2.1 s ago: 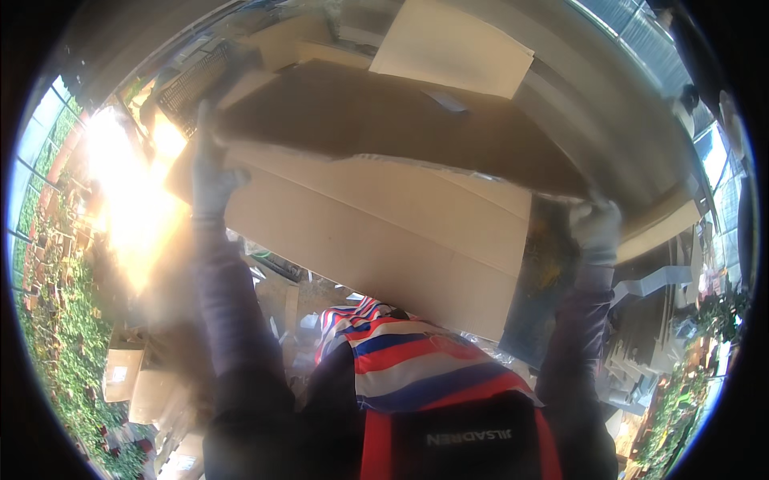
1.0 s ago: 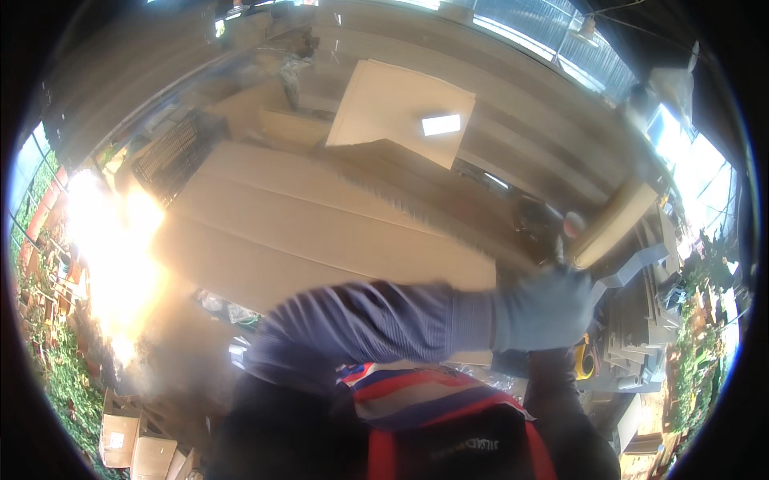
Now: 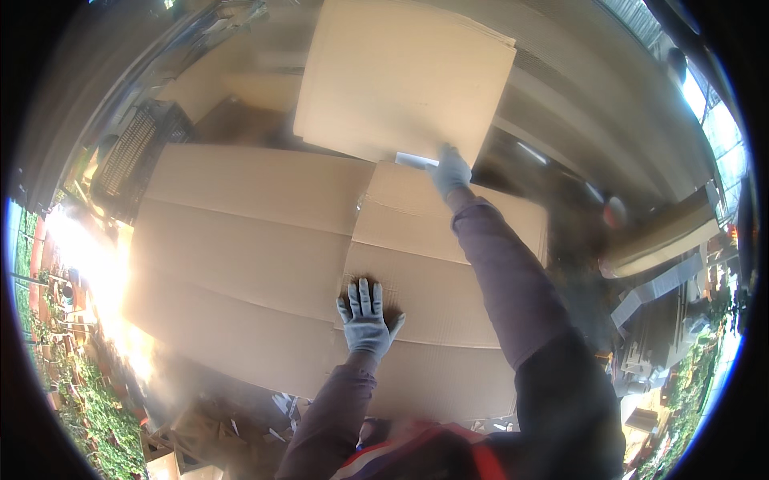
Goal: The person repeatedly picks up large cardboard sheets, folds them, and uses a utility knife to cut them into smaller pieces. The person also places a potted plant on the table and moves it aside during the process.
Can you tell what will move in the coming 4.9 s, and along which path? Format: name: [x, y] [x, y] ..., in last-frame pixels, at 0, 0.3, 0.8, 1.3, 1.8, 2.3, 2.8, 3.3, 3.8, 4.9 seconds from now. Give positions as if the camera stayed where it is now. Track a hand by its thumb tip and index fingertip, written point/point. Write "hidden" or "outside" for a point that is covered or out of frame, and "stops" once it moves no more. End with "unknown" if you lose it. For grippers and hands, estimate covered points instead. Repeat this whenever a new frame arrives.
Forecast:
creased cardboard box blank with white label: [433, 282] [433, 282] [433, 282] [433, 282] [442, 306] [317, 309] [414, 282] [464, 348] stops
square cardboard sheet: [402, 82] [399, 84] [410, 77] [463, 61] [588, 215] [479, 287] [480, 305] [468, 299] [480, 303] [438, 303]
potted flowering plant in plastic wrap: [729, 333] [729, 333] [729, 333] [729, 333] [729, 333] [729, 333] [729, 333] [729, 333] [711, 307] [710, 350]
right hand: [427, 170]/[440, 151] [418, 171]/[431, 161] [430, 171]/[446, 161] [504, 142]/[510, 138] [586, 314]/[587, 309] [520, 351]/[519, 348] [522, 361]/[522, 360] [640, 349]/[651, 348] [699, 321]/[695, 317] [685, 368]/[684, 351]

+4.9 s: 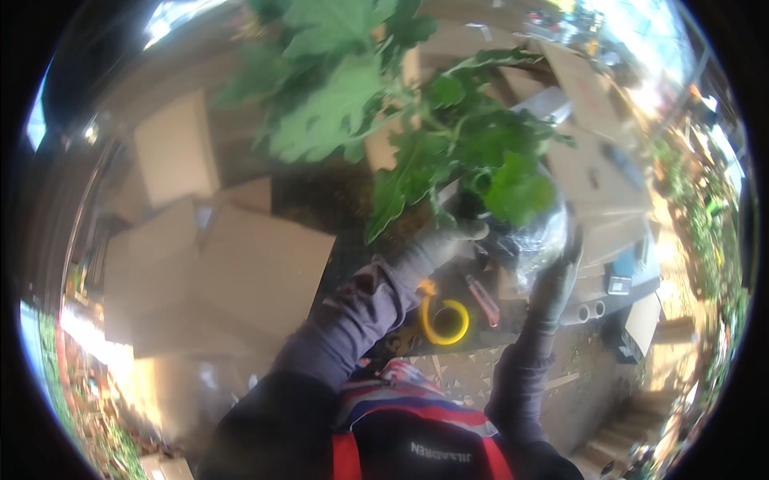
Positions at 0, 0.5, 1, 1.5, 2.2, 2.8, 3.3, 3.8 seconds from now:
square cardboard sheet: [258, 276] [258, 276] [267, 257] [268, 263] [269, 268] [257, 274] stops
potted flowering plant in plastic wrap: [475, 180] [282, 274] [248, 302] [257, 293] [256, 284] [314, 250] [410, 220] [415, 207]
left hand: [479, 231]/[484, 195] [294, 334]/[283, 312] [289, 344]/[291, 339] [289, 323]/[288, 319] [299, 353]/[296, 328] [339, 295]/[328, 263] [369, 272]/[355, 242] [274, 332]/[278, 334]
right hand: [572, 257]/[572, 229] [356, 295]/[336, 292] [314, 302]/[307, 298] [316, 298]/[313, 289] [320, 298]/[317, 286] [360, 312]/[360, 272] [401, 262]/[400, 245] [343, 320]/[338, 324]

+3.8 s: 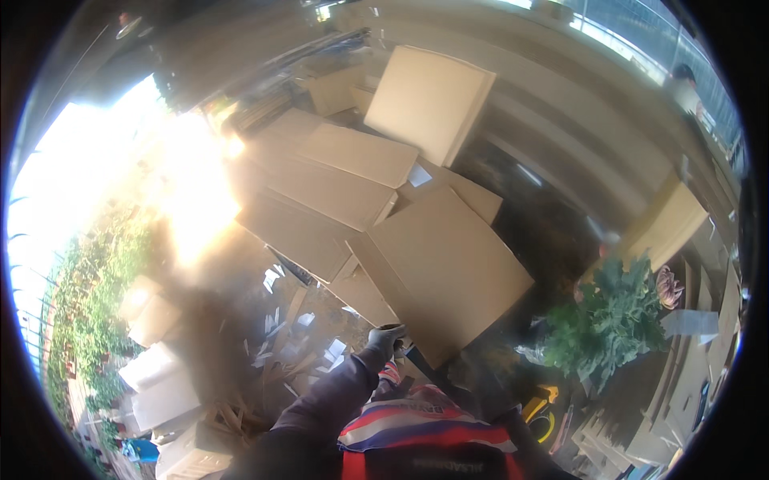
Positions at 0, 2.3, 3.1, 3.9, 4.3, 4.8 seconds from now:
left hand: [405, 325]/[403, 326] [211, 325]/[213, 327] [185, 240]/[186, 242] [211, 147]/[213, 146] [234, 121]/[236, 121] [248, 119]/[249, 115]
right hand: [470, 365]/[460, 363] [275, 206]/[286, 195] [198, 185]/[202, 180] [224, 130]/[229, 126] [249, 134]/[257, 133] [242, 134]/[247, 137]

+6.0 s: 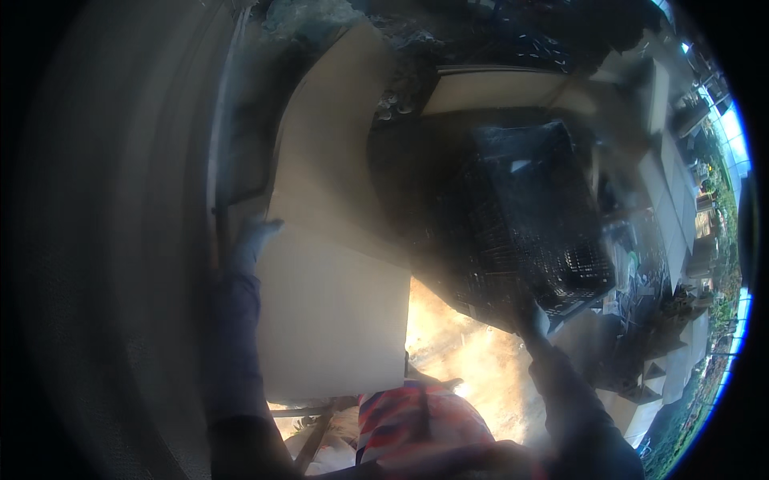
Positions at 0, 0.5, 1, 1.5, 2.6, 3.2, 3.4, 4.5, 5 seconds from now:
long plain cardboard sheet: [330, 228] [586, 164] [664, 325] [686, 278] [689, 209] [686, 196] [689, 193] [694, 189] [702, 178]
left hand: [279, 223]/[273, 220] [552, 238]/[542, 204] [613, 374]/[616, 371] [613, 316]/[606, 306] [681, 237]/[673, 233] [675, 225]/[668, 226] [670, 227]/[663, 229] [671, 231]/[666, 231] [681, 215]/[677, 213]
right hand: [514, 306]/[523, 298] [554, 420]/[570, 384] [662, 388]/[662, 383] [693, 338]/[692, 336] [689, 222]/[687, 221] [680, 221]/[677, 221] [687, 218]/[685, 218] [687, 218]/[684, 219] [695, 200]/[693, 202]

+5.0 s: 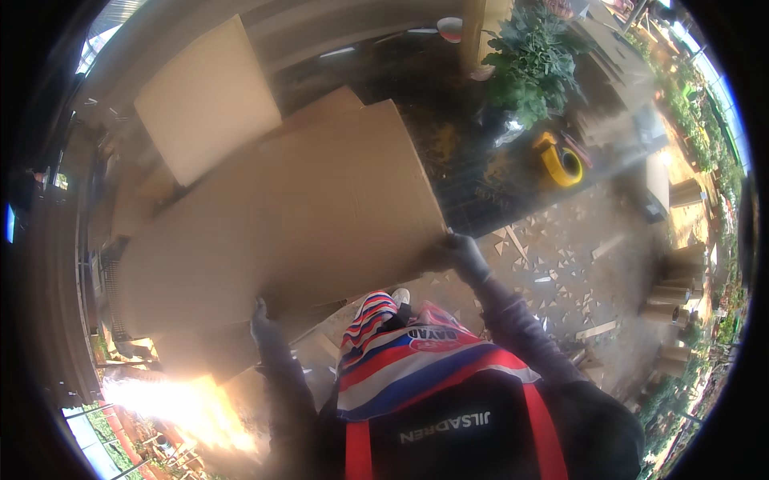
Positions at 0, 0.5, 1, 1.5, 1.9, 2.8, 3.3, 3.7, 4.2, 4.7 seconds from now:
creased cardboard box blank with white label: [324, 108] [306, 296] [261, 308] [204, 339] [201, 347] hidden hidden hidden hidden hidden
square cardboard sheet: [422, 229] [422, 229] [375, 269] [303, 315] [300, 331] hidden hidden hidden hidden hidden
long plain cardboard sheet: [282, 216] [254, 227] [243, 232] [254, 234] [294, 225] [252, 227] stops
square cardboard sheet: [661, 177] [661, 177] [661, 177] [661, 177] [661, 177] [661, 177] [661, 177] [661, 177] [657, 177] [676, 154]
left hand: [264, 301]/[269, 294] [321, 317]/[329, 312] [256, 339]/[259, 329] [216, 344]/[216, 342] [192, 334]/[177, 340] [570, 250]/[567, 238] [652, 198]/[652, 188] [659, 158]/[661, 142] stops
right hand: [440, 248]/[438, 251] [487, 170]/[480, 165] [455, 210]/[451, 204] [470, 236]/[471, 230] [471, 235]/[475, 232] [621, 274]/[616, 274] [661, 252]/[656, 251] [664, 212]/[662, 210] [644, 194]/[634, 198] [672, 173]/[668, 170]

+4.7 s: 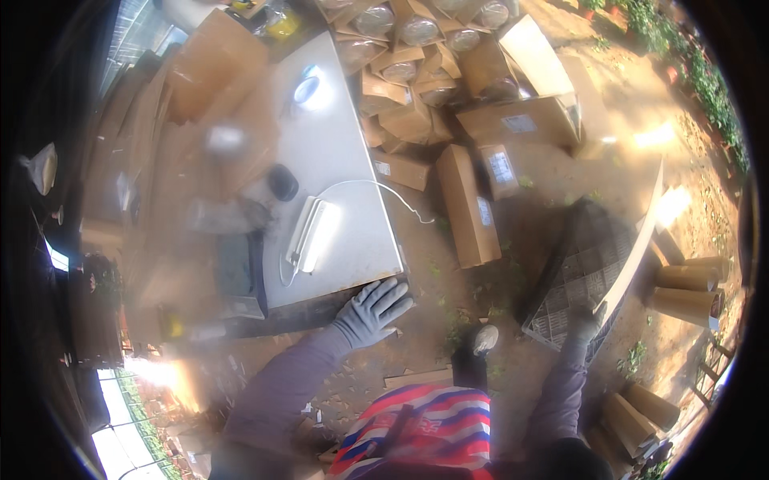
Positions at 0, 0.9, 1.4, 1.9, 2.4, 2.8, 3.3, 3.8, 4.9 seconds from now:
square cardboard sheet: [637, 246] [189, 425] [140, 380] [150, 311] [147, 313] [150, 311] [149, 312] [148, 312] [154, 309]
left hand: [395, 330]/[411, 298] [243, 441]/[243, 436] [182, 435]/[183, 429] [151, 375]/[151, 371] [158, 334]/[155, 331] [166, 333]/[166, 335] [168, 334]/[167, 337] [168, 335]/[166, 338] [144, 282]/[146, 282]
right hand: [599, 302]/[589, 292] [238, 433]/[241, 425] [186, 384]/[182, 379] [178, 331]/[178, 329] [177, 333]/[174, 324] [171, 337]/[171, 326] [168, 338]/[168, 328] [166, 336]/[166, 328] [162, 313]/[156, 301]

